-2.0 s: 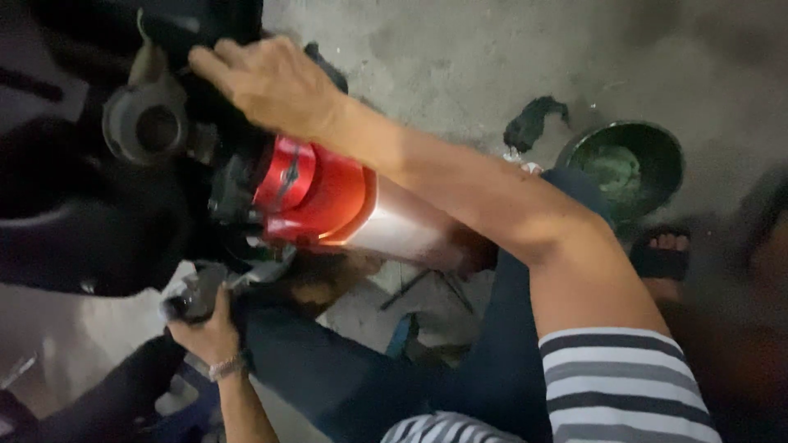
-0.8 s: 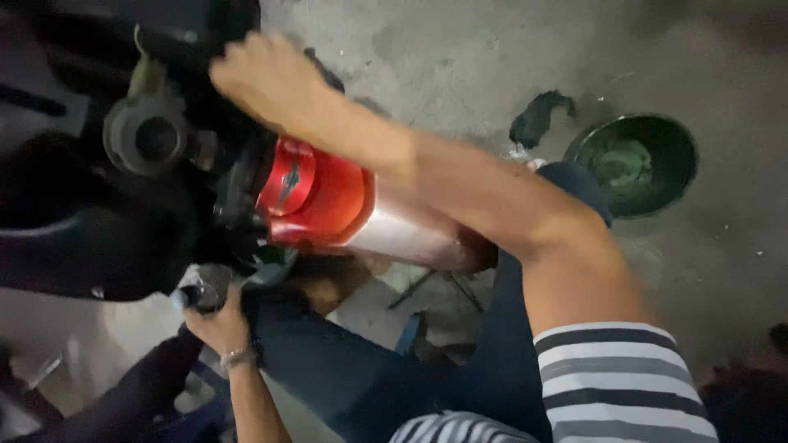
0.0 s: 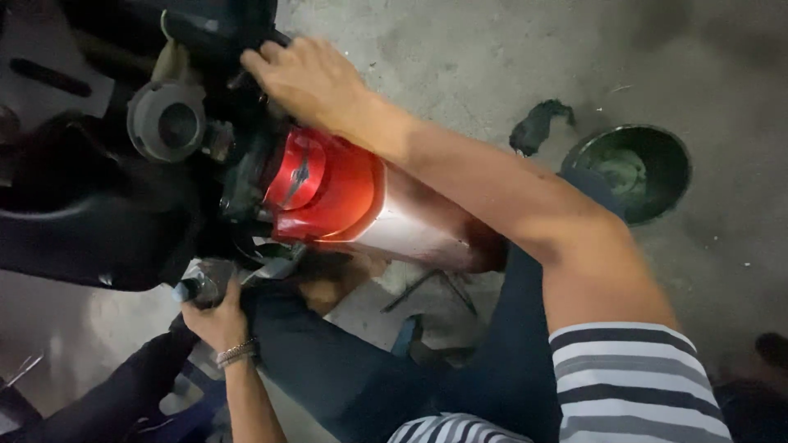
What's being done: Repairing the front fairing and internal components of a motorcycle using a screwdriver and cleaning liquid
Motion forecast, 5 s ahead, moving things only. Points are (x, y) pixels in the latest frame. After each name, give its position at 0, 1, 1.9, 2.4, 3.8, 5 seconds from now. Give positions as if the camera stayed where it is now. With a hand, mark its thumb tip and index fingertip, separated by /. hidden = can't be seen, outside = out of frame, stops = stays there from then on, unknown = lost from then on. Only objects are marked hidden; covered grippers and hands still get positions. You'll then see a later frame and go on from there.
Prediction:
dirty toothbrush: (243, 78) hidden hidden hidden (219, 81) (216, 75)
right hand: (273, 77)/(262, 56) (277, 77)/(290, 85) (272, 69)/(285, 72) (247, 82)/(248, 75) (245, 97)/(236, 91) (237, 78)/(229, 58)

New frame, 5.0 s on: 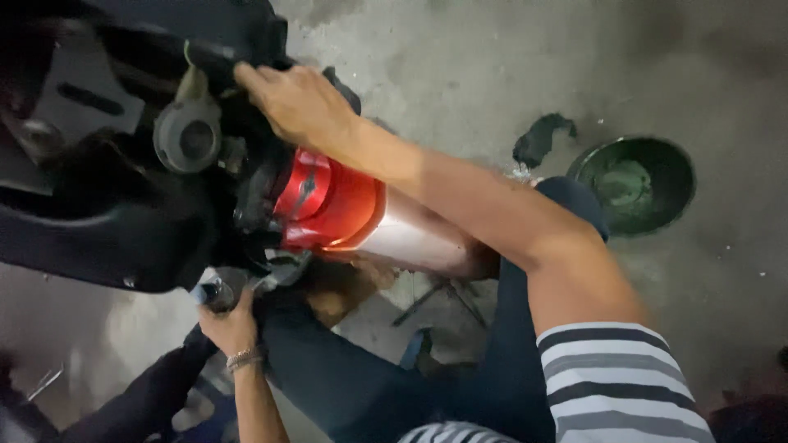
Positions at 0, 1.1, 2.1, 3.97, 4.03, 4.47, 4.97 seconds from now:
dirty toothbrush: (234, 90) hidden (308, 49) hidden hidden hidden (294, 46)
right hand: (253, 93)/(246, 75) (283, 102)/(273, 81) (327, 48)/(328, 6) unknown

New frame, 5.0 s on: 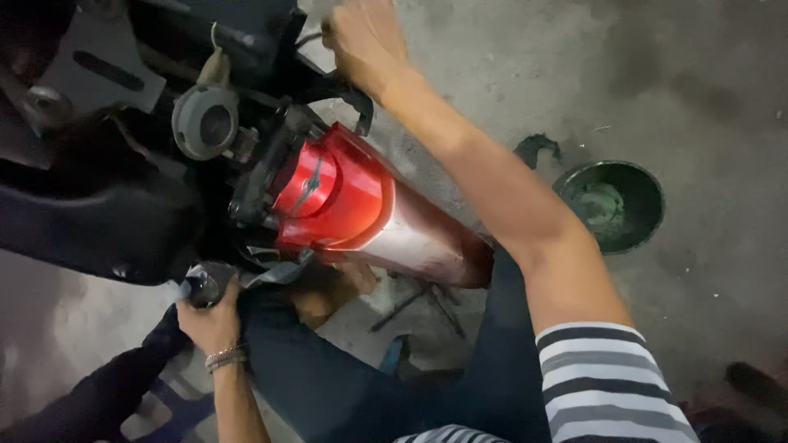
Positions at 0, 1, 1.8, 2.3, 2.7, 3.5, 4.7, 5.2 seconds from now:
clear plastic bottle with dark cap: (208, 284) (185, 296) (196, 296) (195, 297) (197, 299) (246, 205) (263, 152) (260, 139)
dirty toothbrush: (313, 37) hidden (324, 31) (319, 34) (327, 16) (349, 64) (342, 4) outside
left hand: (233, 281)/(195, 280) (212, 292)/(186, 290) (219, 294)/(205, 293) (218, 293)/(206, 295) (218, 293)/(182, 303) (288, 205)/(190, 170) (350, 161)/(289, 154) (347, 152)/(285, 148)

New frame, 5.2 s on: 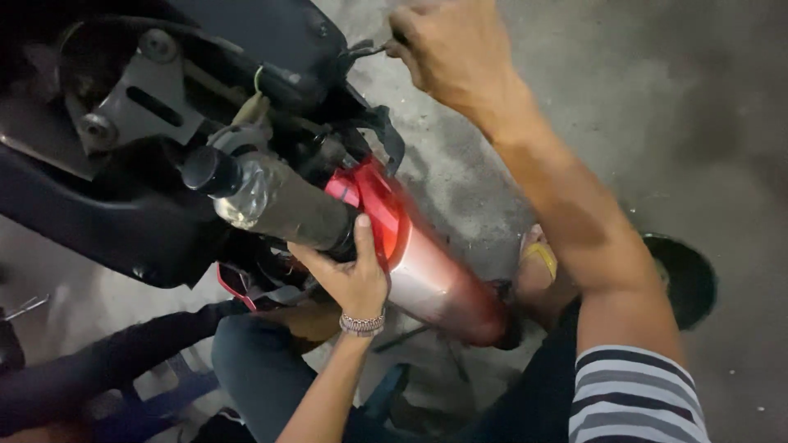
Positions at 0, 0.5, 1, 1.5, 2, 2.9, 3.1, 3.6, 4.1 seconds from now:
clear plastic bottle with dark cap: (277, 203) (268, 202) (264, 204) (267, 211) (266, 212) (269, 213) (270, 210) (270, 213) (269, 233)
dirty toothbrush: (376, 49) (370, 77) (366, 99) (354, 99) (353, 101) (347, 100) (344, 100) (332, 116) (421, 184)
left hand: (360, 221)/(301, 211) (356, 221)/(301, 210) (356, 226)/(290, 214) (357, 230)/(290, 218) (358, 230)/(294, 218) (361, 230)/(302, 215) (361, 230)/(299, 216) (356, 236)/(303, 224) (364, 239)/(302, 228)
right hand: (391, 49)/(400, 37) (391, 77)/(383, 62) (366, 93)/(380, 90) (363, 95)/(366, 89) (373, 99)/(380, 92) (364, 98)/(366, 92) (356, 97)/(372, 87) (370, 109)/(374, 104) (443, 184)/(438, 177)

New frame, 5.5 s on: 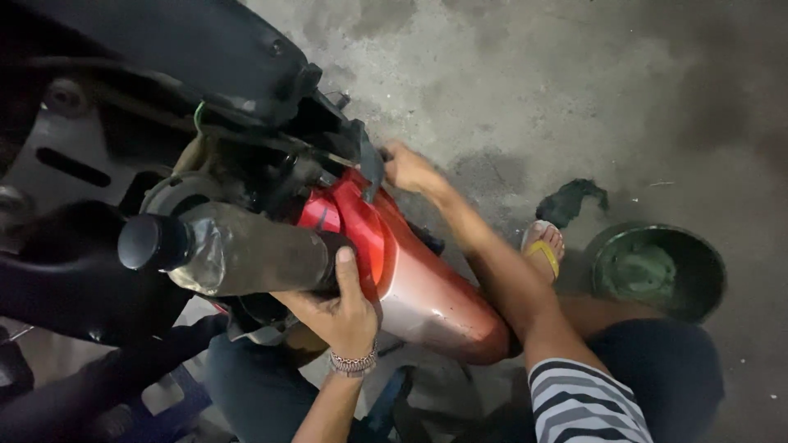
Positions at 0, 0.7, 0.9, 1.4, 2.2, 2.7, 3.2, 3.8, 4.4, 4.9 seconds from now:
clear plastic bottle with dark cap: (236, 252) (246, 249) (238, 250) (250, 248) (245, 257) (242, 259) (255, 253) (265, 256) (272, 256) (346, 362)
dirty toothbrush: (337, 159) (339, 156) (325, 139) (329, 141) (326, 146) (334, 141) (339, 152) (366, 101) (434, 44) (405, 222)
left hand: (347, 250)/(282, 241) (352, 254)/(284, 244) (348, 255)/(282, 244) (348, 253)/(282, 242) (349, 260)/(284, 249) (348, 260)/(278, 251) (352, 260)/(281, 250) (352, 264)/(279, 257) (343, 272)/(278, 264) (379, 382)/(322, 335)
right hand: (369, 173)/(373, 157) (362, 169)/(378, 151) (357, 163)/(380, 170) (358, 162)/(381, 168) (353, 167)/(377, 158) (361, 155)/(368, 149) (356, 158)/(370, 158) (399, 92)/(403, 94) (485, 79)/(478, 64) (411, 255)/(416, 229)

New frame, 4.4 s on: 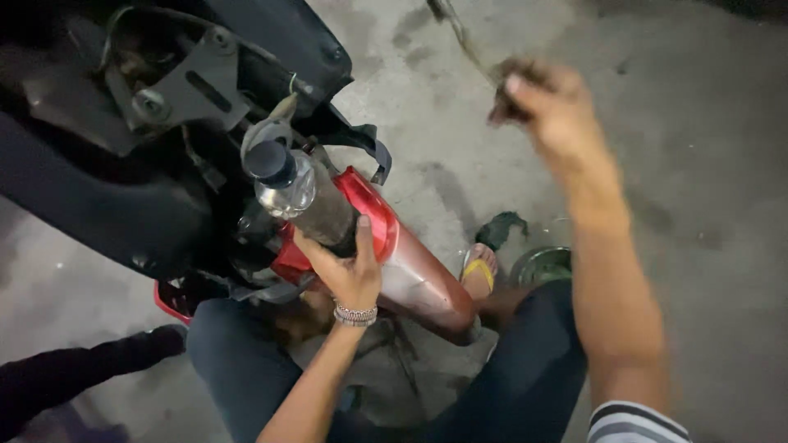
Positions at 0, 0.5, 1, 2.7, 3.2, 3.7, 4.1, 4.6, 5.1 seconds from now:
clear plastic bottle with dark cap: (305, 197) (374, 282) (381, 338) (305, 292) (298, 300) (304, 325) (308, 337) hidden hidden
dirty toothbrush: (474, 52) (421, 186) (443, 140) (444, 132) (468, 131) (428, 139) (420, 148) (482, 292) (397, 386)
left hand: (365, 219)/(307, 206) (401, 300)/(357, 255) (407, 359)/(375, 326) (313, 279)/(279, 296) (282, 313)/(298, 303) (309, 311)/(307, 317) (345, 306)/(342, 305) (415, 365)/(410, 342) (407, 392)/(417, 387)
right hand: (506, 79)/(498, 73) (423, 213)/(427, 195) (439, 171)/(431, 174) (458, 142)/(456, 139) (476, 144)/(476, 131) (442, 148)/(439, 133) (427, 171)/(421, 156) (480, 294)/(474, 267) (506, 381)/(511, 381)

